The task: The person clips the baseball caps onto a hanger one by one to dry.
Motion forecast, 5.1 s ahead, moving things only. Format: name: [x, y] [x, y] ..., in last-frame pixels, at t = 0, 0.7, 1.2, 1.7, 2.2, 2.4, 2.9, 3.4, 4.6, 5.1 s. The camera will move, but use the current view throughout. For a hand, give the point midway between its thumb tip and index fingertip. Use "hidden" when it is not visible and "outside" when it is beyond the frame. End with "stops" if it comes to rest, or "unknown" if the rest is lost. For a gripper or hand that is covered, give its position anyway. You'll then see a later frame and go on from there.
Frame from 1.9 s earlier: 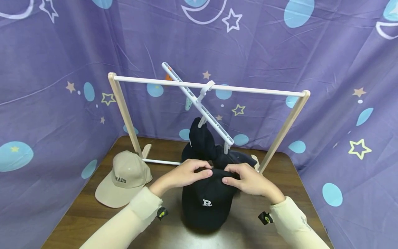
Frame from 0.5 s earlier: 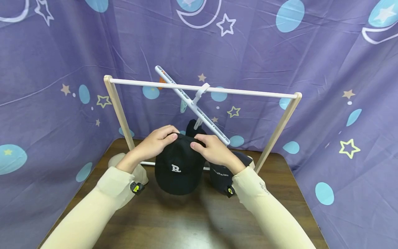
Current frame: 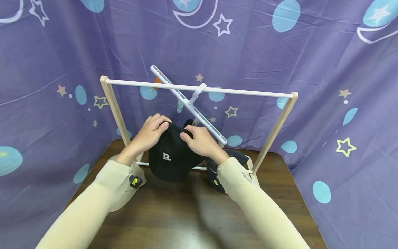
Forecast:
black baseball cap with white R: [172, 154] [172, 147] [163, 146] [157, 150] [160, 153] [165, 154] [169, 156] stops
white plastic clip hanger: [189, 105] [190, 104] [193, 104] [198, 110] [198, 112] stops
right hand: [179, 136] [169, 104] [167, 96] [175, 98] [174, 105] [172, 107] [169, 112] [169, 112] stops

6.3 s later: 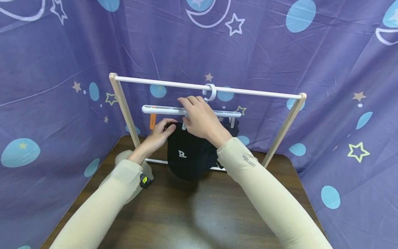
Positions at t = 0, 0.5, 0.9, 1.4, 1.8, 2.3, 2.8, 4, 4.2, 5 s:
black baseball cap with white R: [188, 152] [195, 140] stops
beige baseball cap: [129, 173] [129, 173] [129, 173] [129, 173] [129, 173] [129, 173] [135, 177] [150, 178] [154, 176] [164, 173]
left hand: [171, 123] [159, 127] [145, 134] [130, 139] [125, 141] [127, 145] [127, 149] [135, 154] [137, 153] [145, 148]
right hand: [177, 108] [186, 120] [184, 132] [178, 145] [171, 155] [168, 166] [168, 171] [168, 168] [166, 166] [156, 150]

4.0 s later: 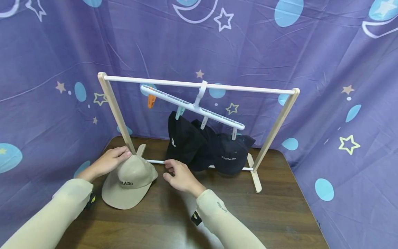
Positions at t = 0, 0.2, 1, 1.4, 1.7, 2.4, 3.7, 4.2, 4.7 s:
beige baseball cap: [129, 181] [132, 178] [138, 174] [142, 173] [144, 172] [145, 164] [144, 153] [147, 153] [147, 149]
left hand: [126, 155] [128, 154] [135, 149] [137, 148] [137, 148] [137, 140] [138, 126] [139, 125] [138, 120]
right hand: [160, 168] [158, 166] [147, 151] [146, 152] [146, 152] [147, 144] [152, 94] [148, 98] [144, 107]

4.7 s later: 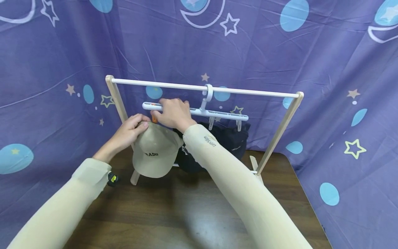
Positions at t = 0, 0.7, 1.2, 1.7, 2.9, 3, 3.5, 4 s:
beige baseball cap: [155, 150] [160, 153] [162, 154] [163, 156] [164, 154] [164, 154] [161, 150] [167, 147]
left hand: [145, 122] [150, 127] [152, 129] [154, 128] [153, 127] [152, 126] [148, 121] [140, 122]
right hand: [151, 109] [152, 113] [155, 116] [156, 117] [157, 120] [156, 117] [167, 115] [196, 128]

